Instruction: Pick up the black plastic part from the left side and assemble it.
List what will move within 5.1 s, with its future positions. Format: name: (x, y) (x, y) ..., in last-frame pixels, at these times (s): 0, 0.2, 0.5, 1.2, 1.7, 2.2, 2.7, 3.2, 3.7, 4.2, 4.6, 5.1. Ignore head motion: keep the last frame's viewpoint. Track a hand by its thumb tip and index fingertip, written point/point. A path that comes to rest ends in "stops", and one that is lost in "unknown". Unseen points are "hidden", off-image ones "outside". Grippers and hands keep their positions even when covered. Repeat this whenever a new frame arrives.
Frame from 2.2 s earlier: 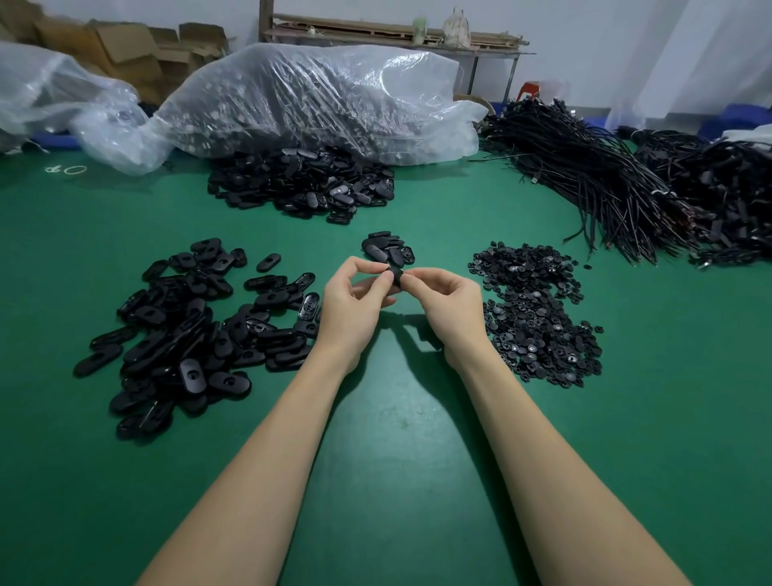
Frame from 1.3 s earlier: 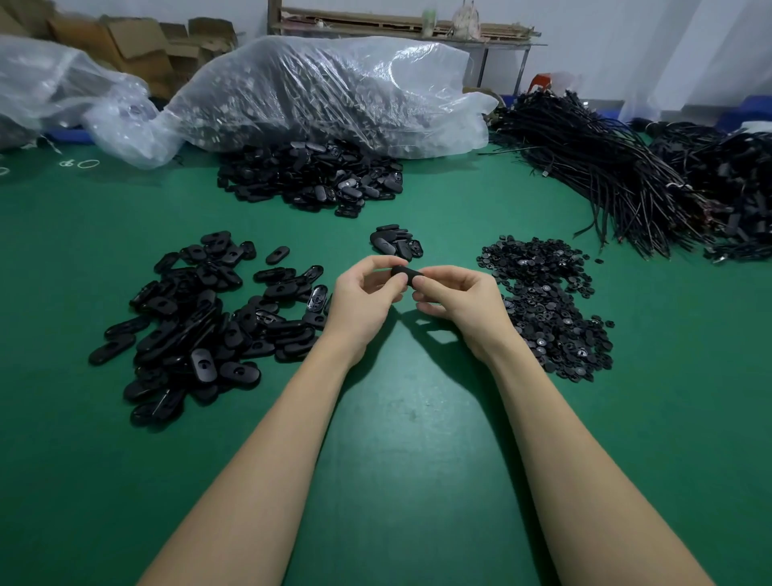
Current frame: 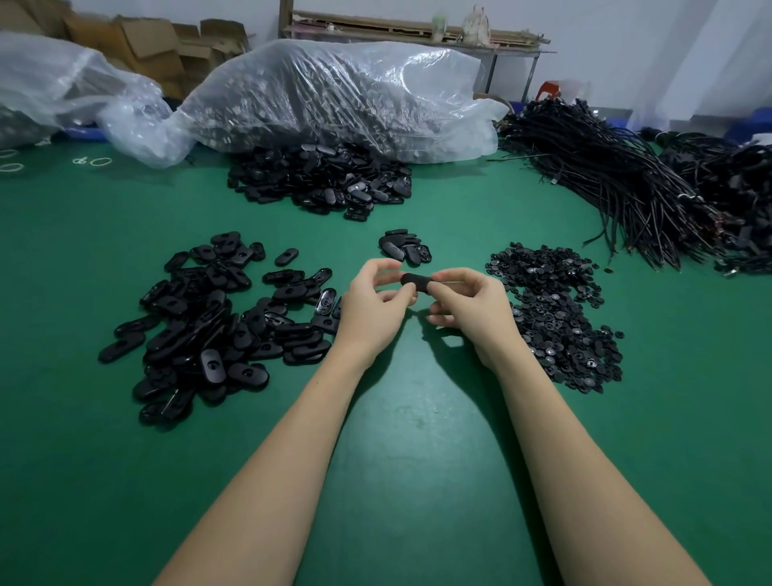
black oval plastic part: (416, 282) (416, 265) (403, 241) (401, 246) hidden hidden hidden hidden hidden hidden hidden hidden
black oval plastic part: (326, 302) (326, 302) (326, 302) (326, 302) hidden hidden hidden hidden (409, 272) (425, 283) (443, 291) (434, 276)
left hand: (409, 285)/(403, 266) (406, 282)/(397, 269) (408, 284)/(407, 280) (424, 297)/(436, 299) (371, 283)/(372, 273) (354, 298)/(361, 277) (349, 285)/(362, 271) (345, 272)/(359, 257) (402, 272)/(403, 256) (427, 276)/(431, 260) (432, 283)/(435, 274) (421, 275)/(418, 270)
right hand: (430, 286)/(431, 284) (428, 269)/(430, 266) (417, 238)/(418, 240) (431, 257)/(423, 265) (396, 257)/(394, 269) (404, 270)/(400, 283) (404, 271)/(400, 285) (404, 272)/(400, 285) (424, 262)/(412, 272) (468, 271)/(466, 275) (497, 302)/(499, 301) (465, 262)/(463, 266)

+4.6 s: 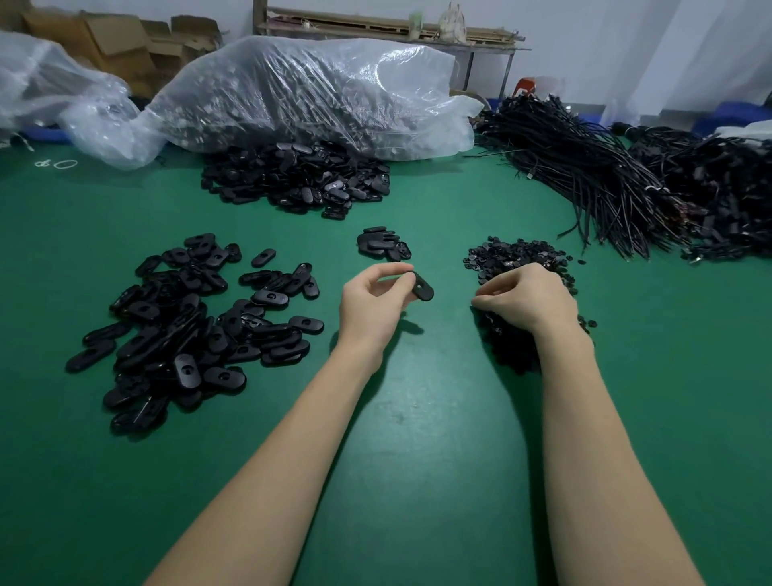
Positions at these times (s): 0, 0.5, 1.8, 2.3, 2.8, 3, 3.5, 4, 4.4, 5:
black oval plastic part: (420, 286) (411, 272) (404, 282) (408, 290) (412, 279) (412, 278) (385, 238) hidden hidden hidden
small black round insert: hidden (435, 261) (412, 278) hidden hidden hidden hidden hidden hidden hidden
left hand: (409, 278)/(412, 270) (398, 271)/(395, 266) (410, 288)/(411, 278) (407, 296)/(411, 287) (412, 290)/(407, 271) (412, 288)/(409, 270) (385, 236)/(378, 232) (411, 284)/(407, 279) (366, 311)/(369, 289) (373, 306)/(399, 296)
right hand: (475, 296)/(477, 295) (441, 257)/(439, 261) (417, 278)/(422, 279) (418, 291)/(423, 292) (424, 274)/(426, 273) (426, 273)/(424, 272) (423, 265)/(414, 286) (422, 268)/(413, 287) (422, 270)/(413, 290) (503, 272)/(483, 277)

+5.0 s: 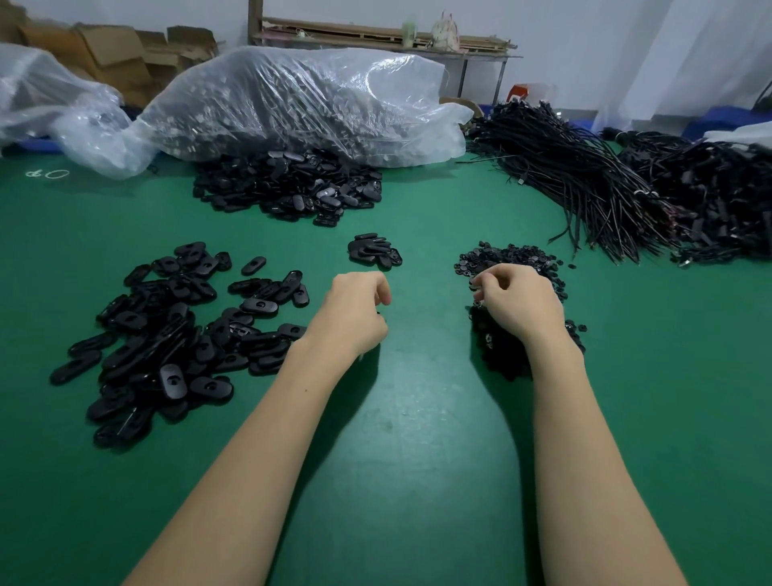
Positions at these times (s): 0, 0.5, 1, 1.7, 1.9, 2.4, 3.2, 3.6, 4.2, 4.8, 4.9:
black oval plastic part: hidden (407, 294) (394, 286) (379, 272) (381, 273) (382, 272) (378, 270) (377, 286) (377, 295) stops
small black round insert: hidden hidden (437, 268) (391, 277) (391, 277) hidden hidden hidden hidden hidden hidden
left hand: (363, 313)/(389, 302) (402, 294)/(407, 278) (388, 284)/(386, 276) (385, 287)/(379, 278) (385, 289)/(380, 264) (380, 278)/(378, 269) (378, 279)/(376, 282) (379, 291)/(380, 274) (381, 303)/(383, 294) stops
right hand: (492, 278)/(473, 283) (476, 299)/(475, 296) (439, 260)/(436, 265) (392, 274)/(393, 275) (393, 277)/(394, 275) (390, 273)/(393, 272) (387, 271)/(394, 273) (385, 285)/(395, 287) (387, 300)/(391, 296) (386, 302)/(393, 301) (386, 302)/(396, 301)

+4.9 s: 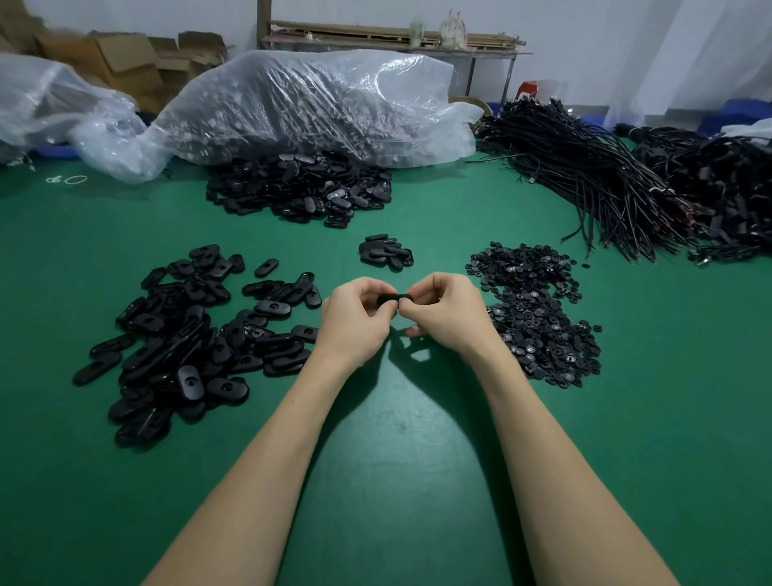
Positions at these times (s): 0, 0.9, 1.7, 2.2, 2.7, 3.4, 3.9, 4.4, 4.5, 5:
black oval plastic part: (314, 297) (314, 297) (314, 297) (305, 299) (347, 296) (413, 293) (396, 288) (397, 277) (398, 277) (409, 282)
left hand: (394, 300)/(394, 295) (374, 255)/(377, 254) (401, 321)/(403, 328) unknown
right hand: (398, 303)/(408, 302) (410, 288)/(408, 293) (382, 269)/(376, 271) (300, 299)/(329, 288) (382, 270)/(390, 270) (491, 294)/(482, 292) (499, 302)/(494, 301) (409, 288)/(410, 284) (409, 289)/(409, 281) (419, 288)/(417, 280)

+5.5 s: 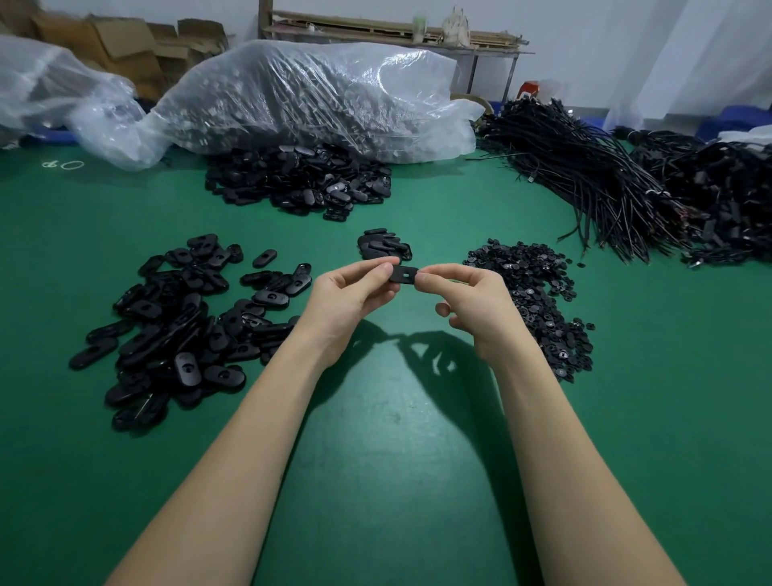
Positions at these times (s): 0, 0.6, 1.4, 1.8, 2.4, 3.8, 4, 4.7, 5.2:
black oval plastic part: (404, 275) (404, 278) (396, 290) (396, 294) (403, 297) (401, 305) stops
left hand: (391, 270)/(399, 262) (397, 273)/(406, 267) (396, 297)/(401, 289) (396, 302)/(400, 294) (406, 306)/(405, 296) (404, 314)/(405, 303) stops
right hand: (415, 276)/(420, 278) (409, 277)/(415, 278) (404, 294)/(409, 293) (403, 299)/(410, 299) (407, 303)/(416, 302) (407, 315)/(415, 312) stops

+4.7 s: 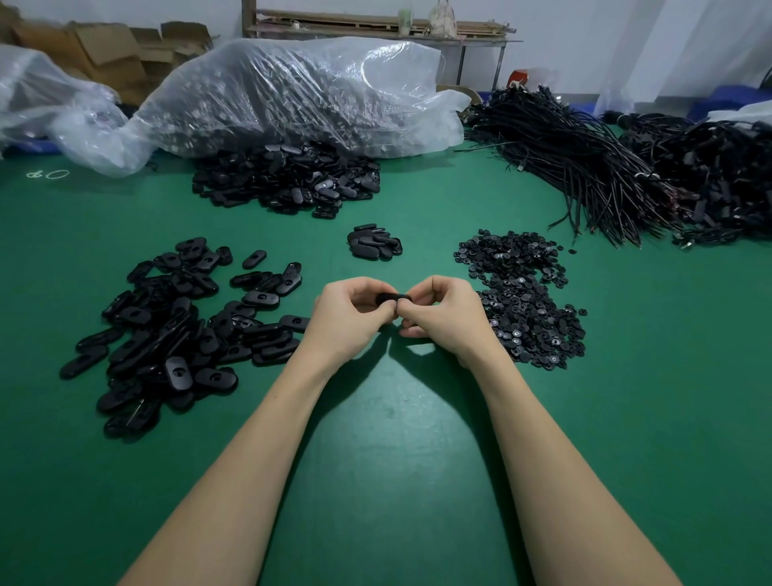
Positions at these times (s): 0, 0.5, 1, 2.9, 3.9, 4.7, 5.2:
black oval plastic part: (393, 298) (393, 302) (375, 254) hidden hidden hidden hidden
black oval plastic part: (288, 285) (288, 285) hidden (343, 256) (399, 288) stops
left hand: (393, 306)/(398, 297) (395, 309)/(398, 301) (375, 259)/(372, 255) (389, 302)/(382, 290) (391, 290)/(397, 270) (389, 292)/(394, 275) (392, 293)/(391, 274)
right hand: (396, 309)/(405, 305) (398, 310)/(406, 308) (406, 291)/(405, 288) (357, 249)/(352, 251) (475, 310)/(477, 306) (409, 286)/(411, 281) (407, 293)/(411, 292)

